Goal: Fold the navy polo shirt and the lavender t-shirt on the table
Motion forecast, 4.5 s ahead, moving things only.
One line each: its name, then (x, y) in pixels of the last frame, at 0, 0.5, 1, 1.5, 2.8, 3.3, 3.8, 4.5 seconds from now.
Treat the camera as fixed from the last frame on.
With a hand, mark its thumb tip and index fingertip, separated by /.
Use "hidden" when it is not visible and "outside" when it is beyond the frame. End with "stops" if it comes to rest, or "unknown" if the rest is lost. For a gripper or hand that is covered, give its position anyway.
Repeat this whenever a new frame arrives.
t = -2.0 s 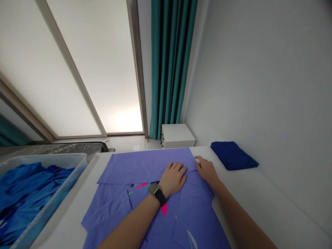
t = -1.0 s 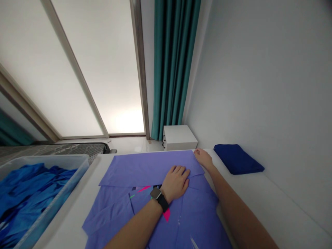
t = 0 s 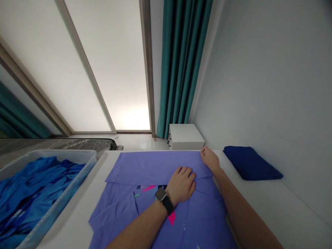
left hand: (196, 183)/(196, 177) (194, 179)/(191, 169) (181, 171)/(178, 159) (130, 161)/(132, 154) (126, 155)/(128, 156) (125, 156)/(127, 156) (126, 154)/(127, 156) (120, 150)/(122, 149)
right hand: (202, 151)/(201, 152) (187, 156)/(185, 149) (187, 157)/(188, 150) (188, 158)/(188, 151) (194, 153)/(191, 151) (192, 150)/(189, 151) (193, 152)/(192, 153) (197, 148)/(195, 148)

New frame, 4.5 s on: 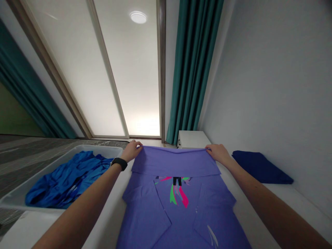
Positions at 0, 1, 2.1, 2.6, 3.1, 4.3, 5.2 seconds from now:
lavender t-shirt: (179, 195) (183, 227) (182, 231) (183, 233) (183, 233) (183, 230) (183, 209)
left hand: (142, 147)/(143, 147) (127, 201)/(131, 199) (125, 203)/(127, 201) (123, 206)/(125, 204) (126, 206)/(125, 208) (149, 207)/(150, 186) (158, 185)/(158, 173)
right hand: (207, 150)/(205, 150) (228, 202)/(222, 197) (236, 200)/(232, 191) (238, 199)/(232, 191) (237, 203)/(231, 193) (188, 203)/(189, 186) (188, 181)/(189, 170)

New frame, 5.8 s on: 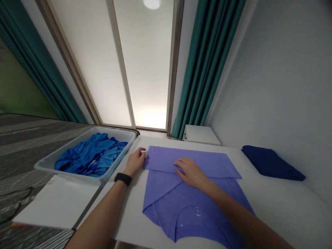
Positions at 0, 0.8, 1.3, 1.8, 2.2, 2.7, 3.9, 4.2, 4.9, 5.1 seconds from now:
lavender t-shirt: (191, 192) (190, 188) (191, 185) stops
left hand: (144, 153)/(146, 151) (142, 152)/(144, 149) (146, 146)/(149, 145) (147, 147)/(148, 145) (147, 147)/(148, 145) (147, 146)/(148, 144) (147, 146)/(148, 143) (148, 146)/(148, 144) (152, 145)/(152, 147) (150, 144)/(151, 147)
right hand: (177, 170)/(173, 166) (157, 150)/(156, 151) (153, 166)/(151, 167) (154, 144)/(150, 145) (152, 145)/(149, 147) (151, 148)/(149, 149) (152, 145)/(151, 147) (154, 143)/(151, 143) (166, 153)/(163, 149) (166, 153)/(163, 149)

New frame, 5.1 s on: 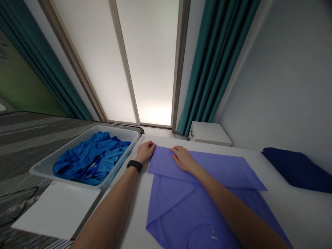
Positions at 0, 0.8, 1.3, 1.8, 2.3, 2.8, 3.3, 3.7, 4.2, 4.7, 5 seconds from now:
left hand: (155, 145)/(155, 148) (161, 149)/(162, 144) (170, 159)/(170, 149) (169, 158)/(169, 148) (167, 157)/(167, 147) (167, 156)/(166, 147) (206, 170)/(206, 158) (254, 192)/(248, 179) (247, 171)/(244, 175) (245, 168)/(242, 175) (249, 177)/(249, 178)
right hand: (173, 155)/(169, 150) (173, 156)/(171, 149) (174, 155)/(172, 147) (203, 161)/(199, 152) (214, 168)/(211, 158) (253, 165)/(247, 166) (248, 166)/(241, 165) (251, 166)/(241, 163) (257, 164)/(247, 160) (252, 163)/(243, 159) (247, 162)/(241, 157)

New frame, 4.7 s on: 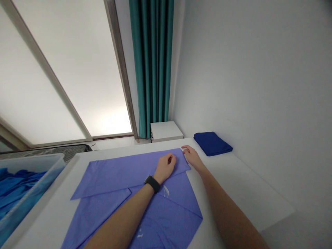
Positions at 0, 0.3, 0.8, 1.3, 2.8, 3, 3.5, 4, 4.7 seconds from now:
left hand: (175, 157)/(175, 164) (179, 163)/(180, 164) (186, 172)/(184, 172) (184, 170)/(184, 170) (180, 167)/(179, 158) (180, 167)/(178, 158) (164, 163)/(161, 153) (121, 171)/(121, 161) (120, 173)/(120, 162)
right hand: (185, 151)/(181, 149) (183, 151)/(179, 148) (180, 149)/(177, 145) (180, 147)/(177, 143) (184, 151)/(180, 149) (184, 150)/(178, 147) (174, 160)/(173, 152) (173, 161)/(172, 153) (167, 158)/(168, 149)

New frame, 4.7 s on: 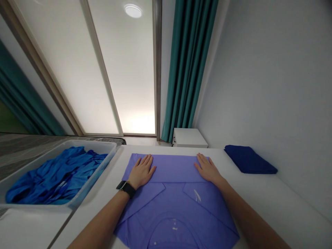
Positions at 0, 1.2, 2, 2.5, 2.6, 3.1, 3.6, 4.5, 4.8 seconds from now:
left hand: (155, 166)/(154, 157) (151, 165)/(149, 156) (147, 165)/(144, 156) (136, 162)/(133, 155) (137, 161)/(134, 153) (149, 166)/(147, 157) (165, 165)/(167, 155) (170, 166)/(171, 156) (169, 165)/(169, 156)
right hand: (196, 163)/(196, 154) (194, 163)/(196, 153) (199, 164)/(201, 156) (207, 162)/(208, 157) (208, 161)/(208, 155) (196, 165)/(198, 157) (182, 165)/(179, 155) (193, 163)/(194, 156) (194, 164)/(196, 156)

